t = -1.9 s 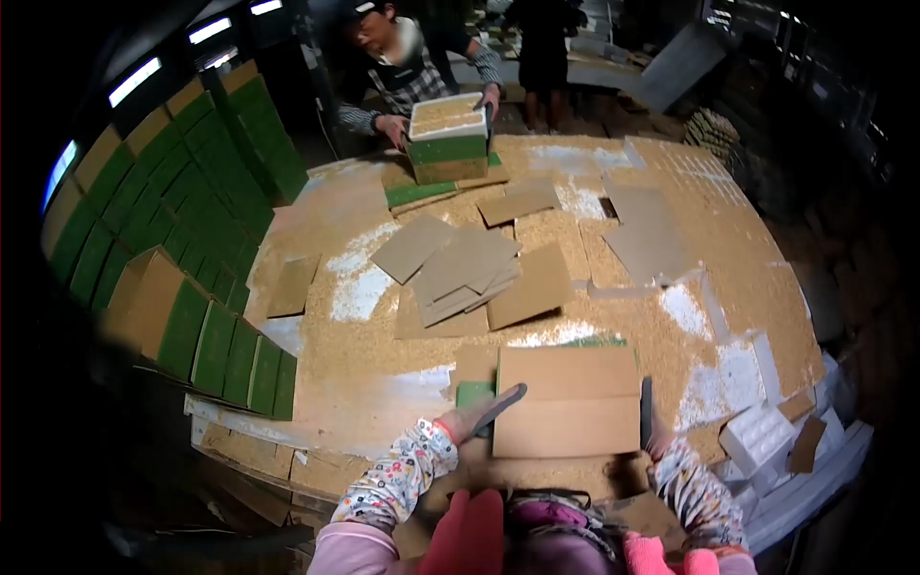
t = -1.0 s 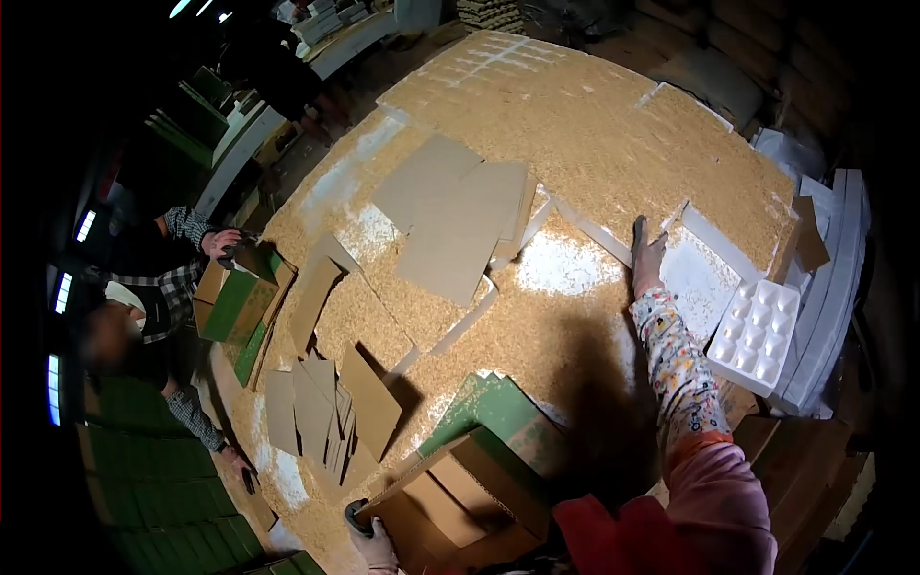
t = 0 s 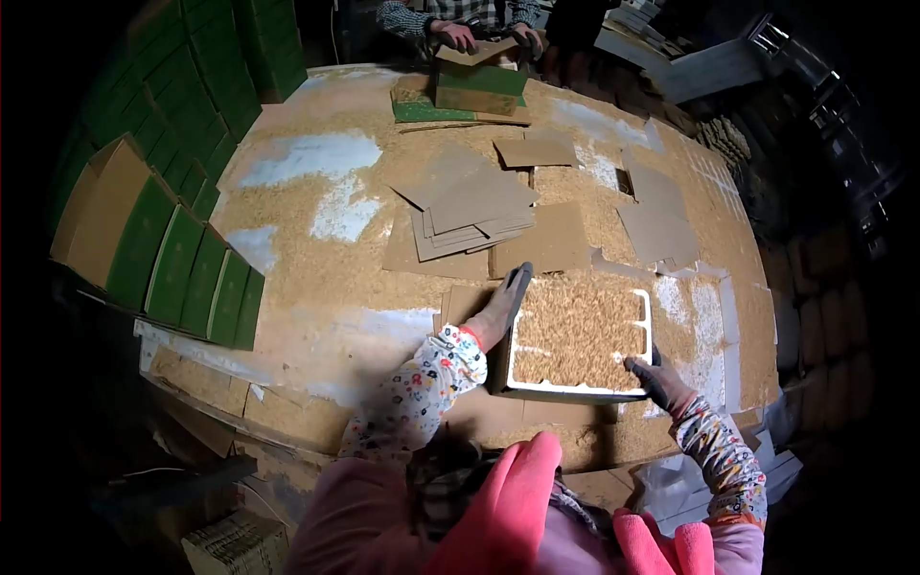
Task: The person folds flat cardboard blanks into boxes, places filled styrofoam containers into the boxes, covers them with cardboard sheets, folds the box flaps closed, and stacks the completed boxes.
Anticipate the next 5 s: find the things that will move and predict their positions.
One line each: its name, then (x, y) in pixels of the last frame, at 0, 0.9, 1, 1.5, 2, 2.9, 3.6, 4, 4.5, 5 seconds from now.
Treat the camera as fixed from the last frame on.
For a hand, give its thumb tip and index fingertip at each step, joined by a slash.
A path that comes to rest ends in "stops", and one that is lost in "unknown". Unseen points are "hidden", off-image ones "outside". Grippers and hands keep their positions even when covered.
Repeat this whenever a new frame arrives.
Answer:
green and brown cardboard box: (568, 352) (586, 362) (586, 362) (586, 362) (593, 352) (551, 347) (117, 143) (90, 210) stops
green and brown cardboard box: (467, 388) (467, 388) (467, 388) (467, 388) (467, 388) (467, 388) hidden hidden (526, 354) (625, 371)
filled styrofoam tray: (578, 335) (574, 378) (574, 378) (574, 378) (574, 378) hidden hidden hidden hidden hidden
brown cardboard sheet: (479, 201) (597, 278) (595, 341) (572, 329) (605, 337) (542, 345) (124, 106) hidden hidden hidden
left hand: (518, 272)/(528, 267) (553, 311)/(530, 256) (546, 368)/(544, 323) (557, 386)/(568, 340) (590, 348)/(597, 329) (523, 338)/(498, 334) (62, 281)/(67, 266) (74, 289)/(79, 284) (459, 390)/(419, 377) (541, 313)/(528, 314)
right hand: (630, 365)/(632, 352) (631, 350)/(669, 315) (582, 372)/(613, 324) (582, 370)/(589, 322) (637, 348)/(638, 332) (611, 348)/(613, 325) (144, 172)/(158, 156) (142, 280)/(154, 276) (597, 394)/(617, 377) (717, 374)/(718, 366)

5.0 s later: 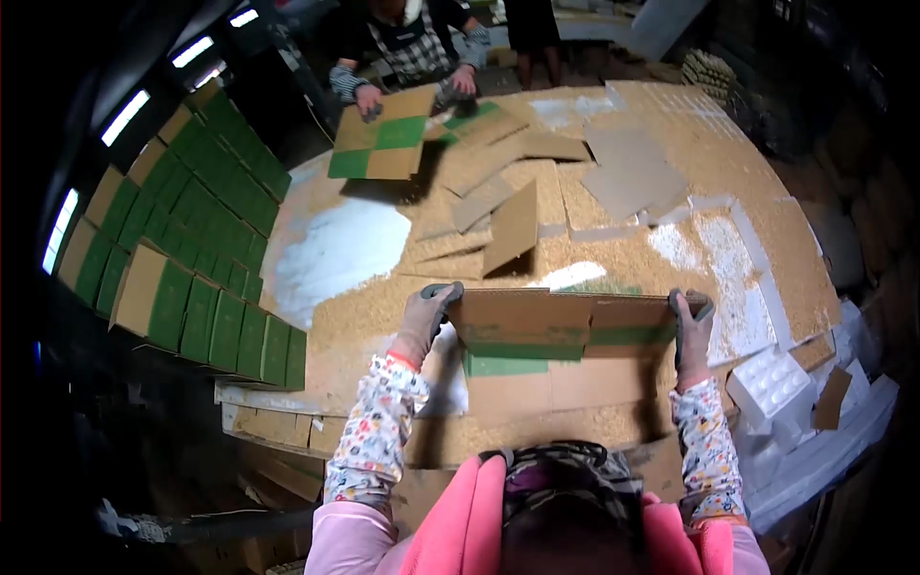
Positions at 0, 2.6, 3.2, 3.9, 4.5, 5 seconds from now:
green and brown cardboard box: (568, 325) (562, 317) (571, 324) (571, 324) (566, 324) (524, 317)
filled styrofoam tray: hidden (707, 289) (557, 313) (506, 318) hidden hidden
brown cardboard sheet: (512, 230) (512, 230) (499, 227) (560, 314) (566, 316) (295, 261)
left hand: (451, 290)/(451, 295) (495, 291)/(489, 274) (476, 267)/(475, 263) (571, 366)/(563, 353) (543, 308)/(508, 290) (400, 326)/(396, 313)
right hand: (683, 299)/(691, 291) (716, 357)/(730, 337) (606, 326)/(611, 321) (572, 336)/(575, 315) (600, 320)/(607, 297) (571, 322)/(559, 318)

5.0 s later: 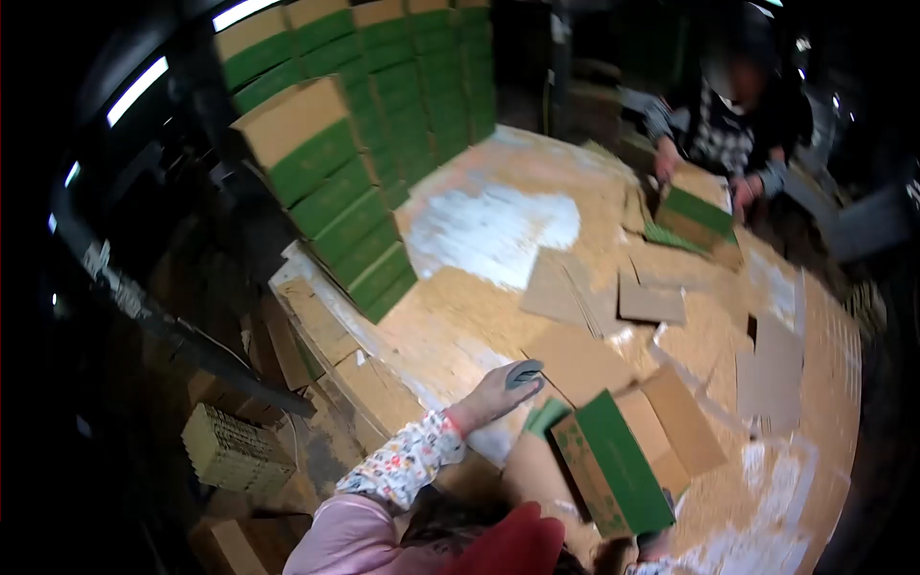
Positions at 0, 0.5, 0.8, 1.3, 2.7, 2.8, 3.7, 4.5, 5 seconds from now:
green and brown cardboard box: (632, 453) (301, 64) (301, 120) stops
green and brown cardboard box: (546, 424) (546, 424) (546, 424) (606, 457) (635, 492) (643, 486) (642, 483) (644, 464) (640, 478)
filled styrofoam tray: hidden hidden hidden hidden hidden hidden (812, 494) (728, 482) (643, 479)
brown cardboard sheet: (504, 259) (309, 28) hidden hidden hidden hidden hidden hidden hidden
brown cardboard sheet: (578, 362) (578, 362) (578, 362) (578, 362) (578, 362) (578, 362) (578, 362) (578, 362) (596, 364)
left hand: (537, 386)/(538, 366) (236, 149)/(252, 140) (236, 160)/(240, 157) (494, 447)/(476, 412) (612, 455)/(589, 420) (616, 477)/(619, 443) (632, 416)/(634, 407) (644, 383)/(643, 388) (560, 364)/(578, 344)
right hand: (664, 489)/(654, 473) (322, 74)/(367, 76) (275, 153)/(304, 142) (655, 515)/(690, 519) (668, 528)/(699, 500) (711, 510)/(677, 500) (803, 518)/(795, 534) (737, 548)/(751, 533) (674, 506)/(681, 502)

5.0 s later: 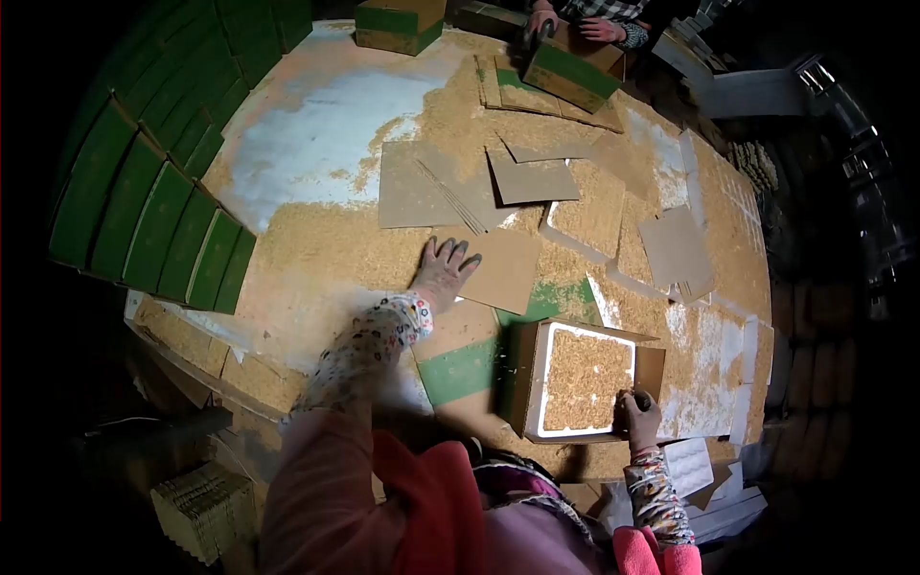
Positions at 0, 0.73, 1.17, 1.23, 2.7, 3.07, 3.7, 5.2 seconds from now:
green and brown cardboard box: (482, 359) (482, 359) (482, 359) (482, 359) (482, 359) (518, 359) (275, 295) (697, 421)
filled styrofoam tray: (586, 381) (593, 401) hidden hidden hidden hidden hidden hidden
brown cardboard sheet: (492, 267) (585, 321) (578, 380) (578, 380) hidden hidden hidden hidden
left hand: (455, 286)/(468, 256) (557, 358)/(566, 346) (565, 358)/(561, 337) (547, 353)/(532, 333) (70, 263)/(68, 256) (446, 404)/(420, 396) (330, 459)/(336, 432) (661, 396)/(654, 384)
right hand: (625, 398)/(629, 390) (685, 428)/(695, 413) (670, 382)/(669, 359) (655, 381)/(655, 356) (317, 356)/(344, 313) (542, 442)/(560, 396) (308, 299)/(312, 292) (745, 392)/(762, 389)

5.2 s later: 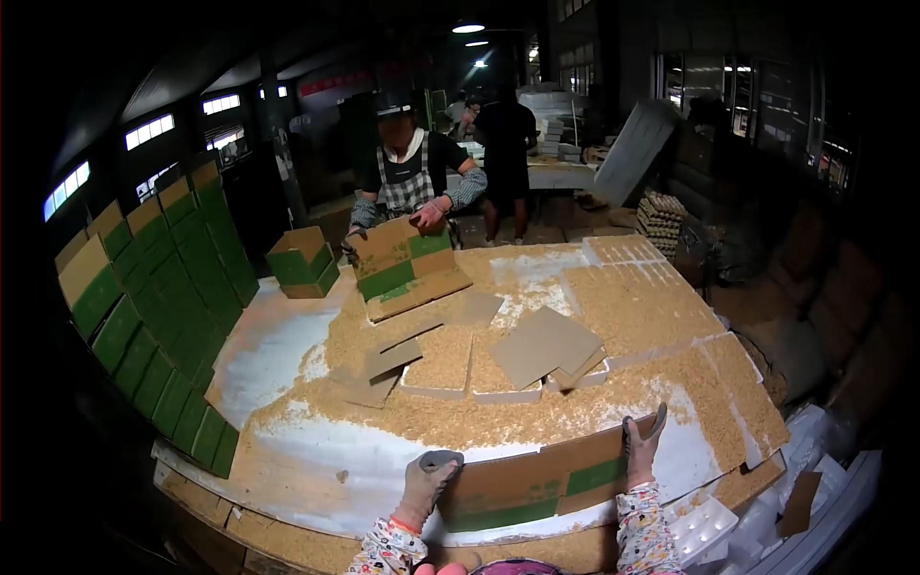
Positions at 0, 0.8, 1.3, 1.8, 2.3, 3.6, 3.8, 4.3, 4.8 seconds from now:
green and brown cardboard box: (546, 479) (521, 472) (523, 480) (514, 485) (511, 494) (537, 479) (532, 476) stops
filled styrofoam tray: (747, 402) (747, 402) (747, 402) (747, 402) (755, 424) (533, 464) (532, 459) hidden hidden
brown cardboard sheet: (546, 346) (546, 346) (546, 346) (546, 346) (546, 346) (546, 346) (546, 344) (533, 471) (531, 465)
left hand: (454, 463)/(450, 456) (501, 490)/(462, 448) (473, 470)/(475, 490) (467, 457)/(464, 437) (458, 463)/(454, 438) (491, 425)/(489, 415) (539, 373)/(523, 347) (522, 510)/(519, 507) (507, 478)/(489, 468)
right hand: (629, 422)/(666, 404) (563, 448)/(578, 427) (588, 453)/(565, 466) (576, 439)/(563, 441) (754, 456)/(761, 449) (575, 480)/(594, 454) (577, 474)/(587, 456) (553, 475)/(560, 443) (564, 470)/(573, 453)

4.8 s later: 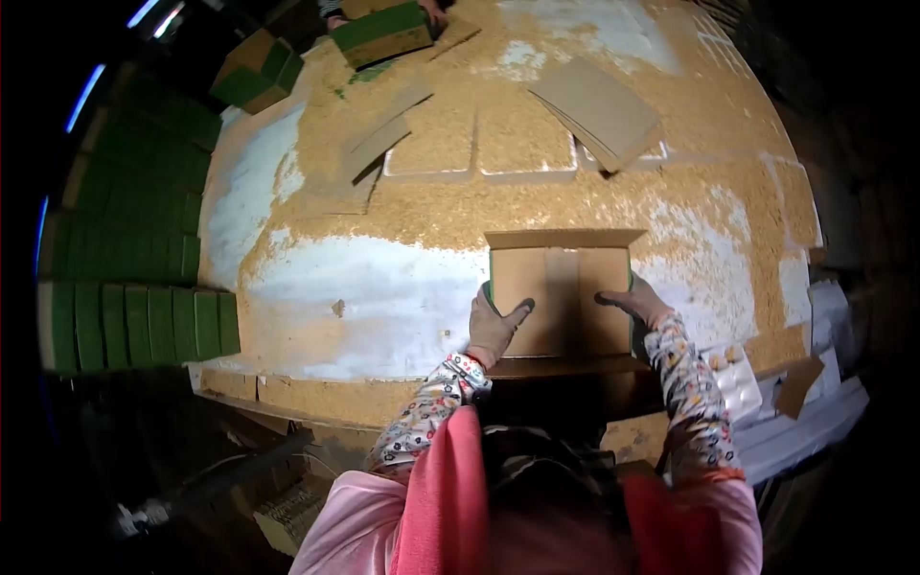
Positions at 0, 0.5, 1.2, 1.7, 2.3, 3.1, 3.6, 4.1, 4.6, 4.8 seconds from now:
green and brown cardboard box: (561, 302) (474, 290) hidden hidden hidden hidden hidden hidden hidden hidden
brown cardboard sheet: (562, 287) (458, 281) hidden hidden hidden hidden hidden hidden hidden hidden
stack of green boxes: (144, 325) (144, 325) (144, 325) (133, 326) (185, 244) (160, 223) (160, 223) hidden hidden hidden
left hand: (530, 307)/(507, 288) (349, 362)/(352, 354) unknown
right hand: (603, 298)/(615, 269) (464, 330)/(473, 297) unknown

